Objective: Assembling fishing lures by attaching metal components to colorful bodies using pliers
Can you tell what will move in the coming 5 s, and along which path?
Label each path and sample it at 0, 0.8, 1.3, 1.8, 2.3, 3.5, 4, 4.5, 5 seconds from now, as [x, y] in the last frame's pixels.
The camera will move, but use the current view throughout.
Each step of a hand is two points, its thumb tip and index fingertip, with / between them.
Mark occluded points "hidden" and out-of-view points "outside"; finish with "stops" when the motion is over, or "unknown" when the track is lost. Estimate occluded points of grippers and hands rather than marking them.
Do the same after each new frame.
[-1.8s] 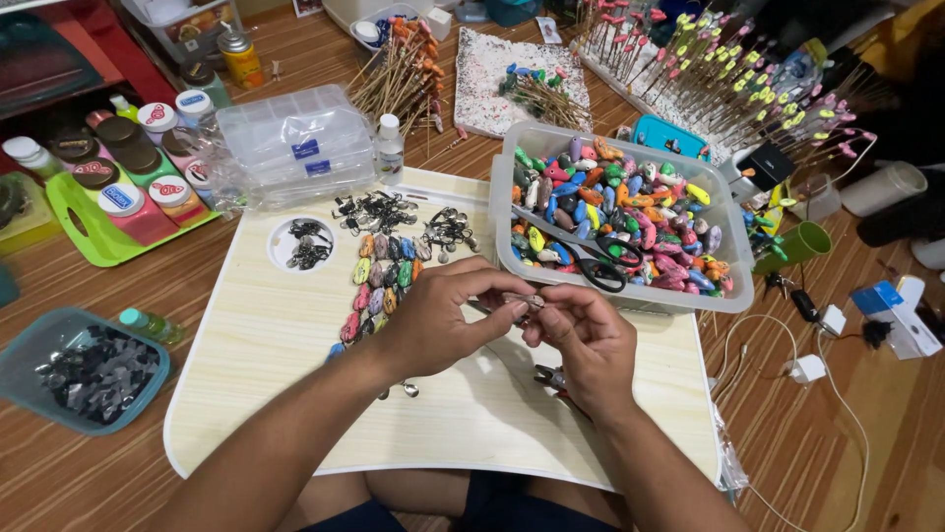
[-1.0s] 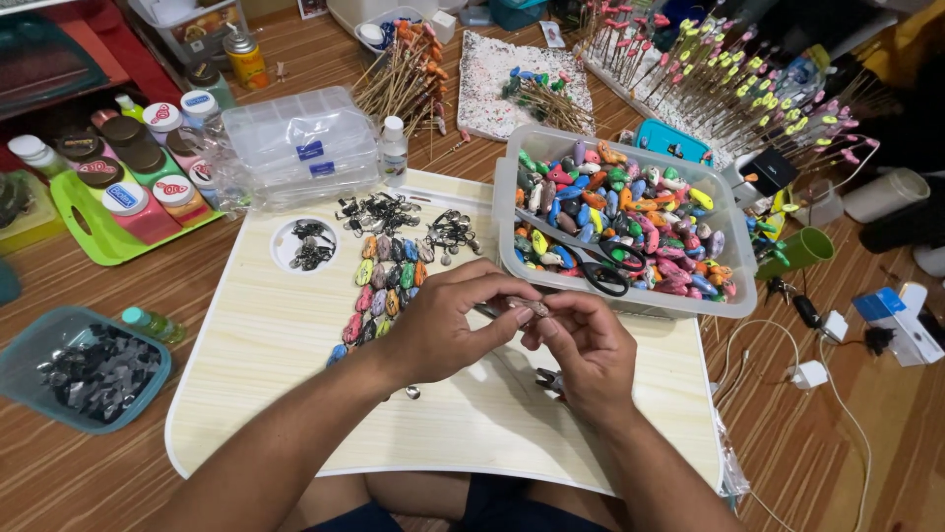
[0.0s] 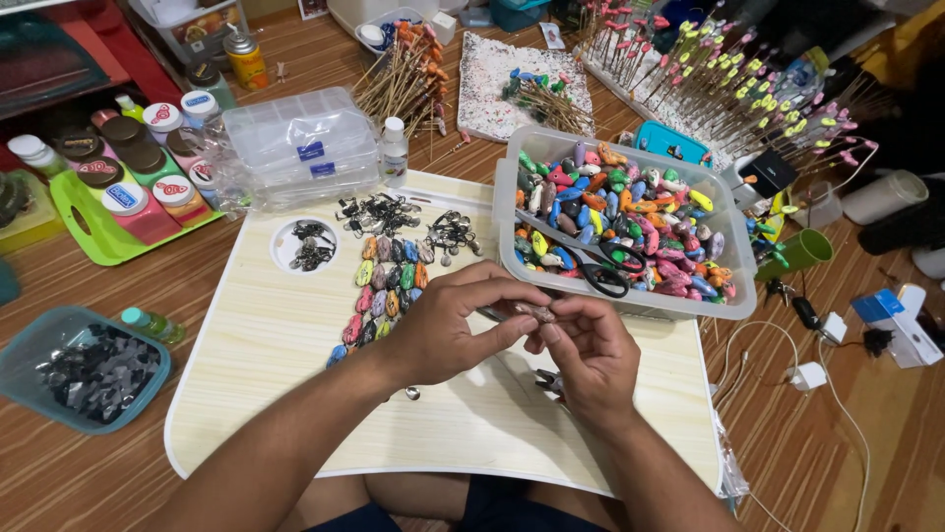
left hand: [532, 324]/[545, 300] [531, 321]/[541, 287] [529, 319]/[532, 294] [529, 327]/[519, 306] [528, 324]/[518, 305] [529, 328]/[524, 303] [527, 327]/[523, 301] [525, 324]/[524, 300] [519, 308]/[534, 285]
right hand: [549, 329]/[558, 308] [555, 325]/[561, 302] [561, 318]/[560, 298] [534, 330]/[540, 302] [538, 332]/[546, 306] [537, 332]/[552, 302] [541, 336]/[560, 309] [550, 331]/[562, 310] [538, 341]/[563, 330]

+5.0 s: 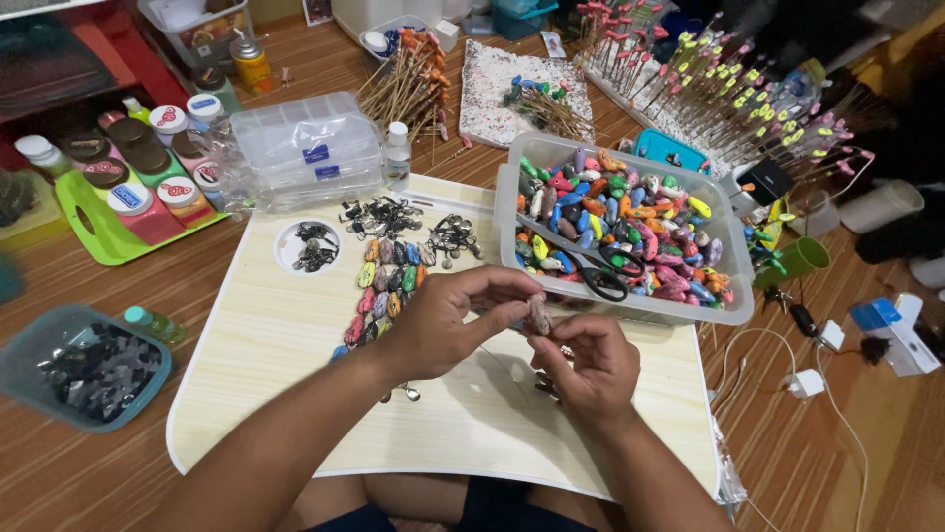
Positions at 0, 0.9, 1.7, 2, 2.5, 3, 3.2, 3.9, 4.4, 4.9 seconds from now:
gray-brown lure with spinner blade: [539, 315] [441, 266] [354, 262] [346, 273] [339, 302] [335, 300] hidden hidden hidden hidden
left hand: [520, 311]/[535, 289] [443, 257]/[448, 231] [350, 256]/[366, 235] [358, 296]/[371, 254] [344, 332]/[355, 300] [343, 338]/[346, 304] [343, 324]/[339, 292] [396, 248]/[397, 248] [429, 247]/[413, 244] [438, 249]/[433, 251]
right hand: [538, 345]/[564, 334] [500, 347]/[506, 328] [505, 355]/[507, 330] [501, 350]/[498, 331] [506, 350]/[502, 328] [507, 366]/[498, 343] [491, 354]/[488, 330] [527, 286]/[534, 270] [558, 286]/[553, 274] [558, 278]/[551, 269]

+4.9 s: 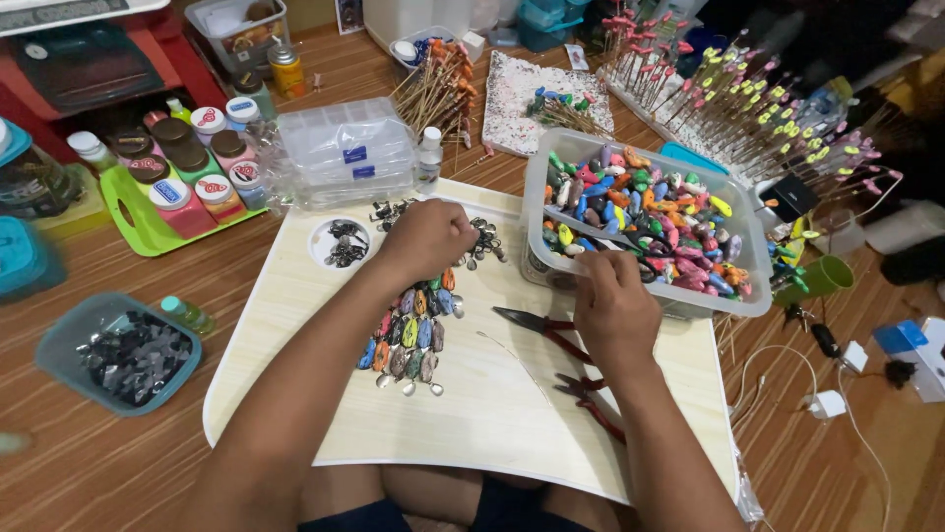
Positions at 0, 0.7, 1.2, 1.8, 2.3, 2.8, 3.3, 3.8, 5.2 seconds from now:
metal hook with spinner blade: hidden [445, 218] [518, 292] [535, 304] [512, 308] [511, 305] [509, 311] stops
thin metal wire: [490, 340] hidden hidden [541, 305] [543, 301] [545, 297] [541, 302] stops
left hand: [468, 239]/[462, 240] [463, 222]/[462, 219] [512, 301]/[509, 291] [524, 297]/[532, 287] [522, 283]/[529, 267] [517, 290]/[533, 276] stops
right hand: [584, 270]/[578, 260] [487, 346]/[488, 343] [553, 304]/[554, 295] [545, 307]/[540, 306] [613, 319]/[601, 321] [613, 371]/[605, 365] [607, 372]/[599, 368] [606, 376]/[600, 374] [593, 387]/[584, 383]

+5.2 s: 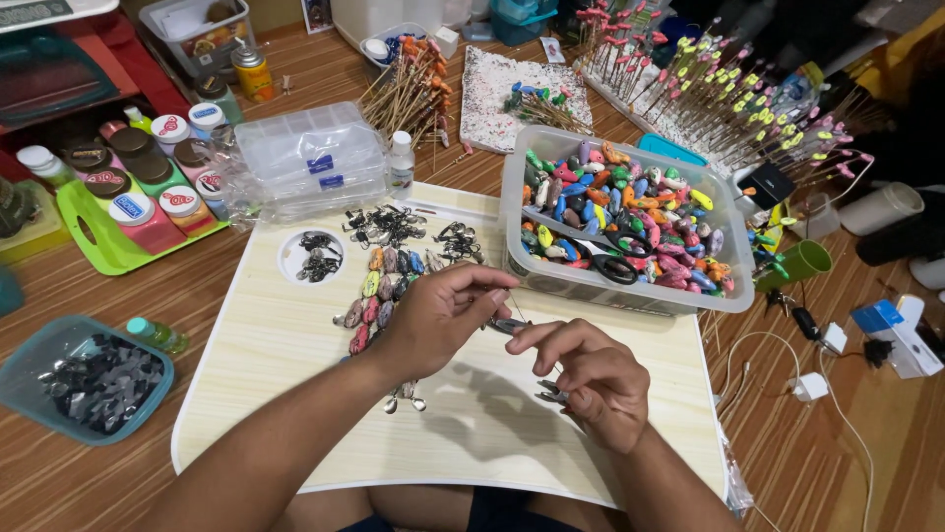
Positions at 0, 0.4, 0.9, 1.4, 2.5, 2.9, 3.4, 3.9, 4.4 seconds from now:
metal hook with spinner blade: [484, 321] [522, 337] [509, 305] [504, 316] [507, 305] [503, 301] [482, 322] [481, 329] hidden
left hand: [497, 303]/[512, 287] [521, 342]/[523, 272] [509, 313]/[506, 294] [505, 315]/[504, 317] [502, 313]/[503, 309] [489, 303]/[497, 305] [496, 328]/[501, 329] [494, 329]/[504, 324] [491, 328]/[492, 322]
right hand: [573, 395]/[564, 391] [527, 350]/[519, 342] [530, 308]/[531, 299] [526, 320]/[526, 315] [535, 309]/[535, 305] [553, 301]/[548, 297] [565, 324]/[564, 318] [564, 328]/[561, 320] [559, 317]/[562, 305]

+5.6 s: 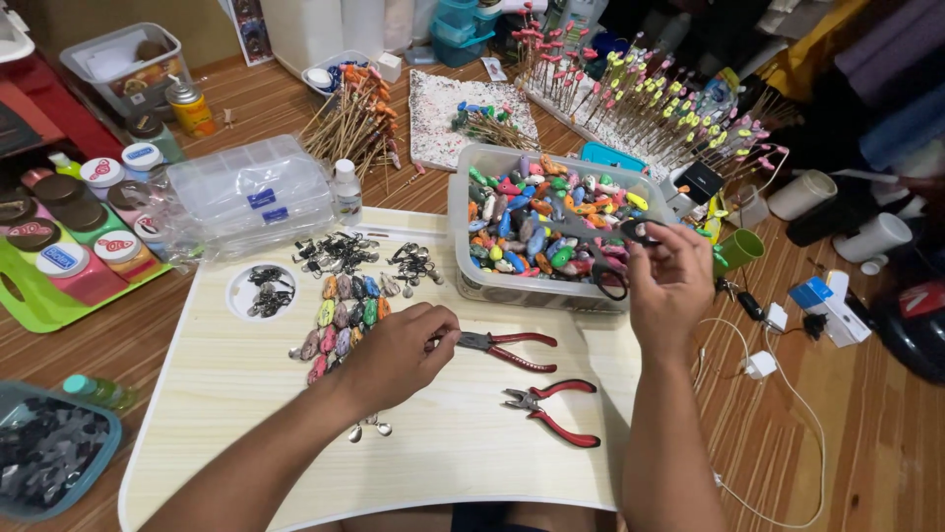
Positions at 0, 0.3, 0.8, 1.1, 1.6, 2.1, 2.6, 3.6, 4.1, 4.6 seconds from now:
black-handled scissors: [594, 236] [595, 236] [562, 242] stops
blue lure body: hidden hidden hidden [560, 249] [603, 235] hidden hidden hidden hidden hidden
speckled pinkish-brown lure body: hidden hidden hidden hidden hidden hidden hidden [470, 313] [484, 295] [506, 281]
left hand: [454, 335]/[454, 337] [453, 338]/[454, 337] [456, 344]/[457, 339] [456, 341]/[453, 337] [452, 338]/[453, 330] [447, 318]/[455, 304] [389, 259]/[393, 240] [416, 300]/[428, 291] [345, 232]/[349, 217] [339, 239]/[345, 223]
right hand: [637, 247]/[649, 226] [621, 248]/[638, 229] [528, 255]/[551, 243] [570, 253]/[577, 241] [596, 242]/[607, 226] [552, 255]/[548, 231] [504, 225]/[504, 210] [465, 316]/[476, 301] [488, 301]/[491, 299] [507, 292]/[515, 290]

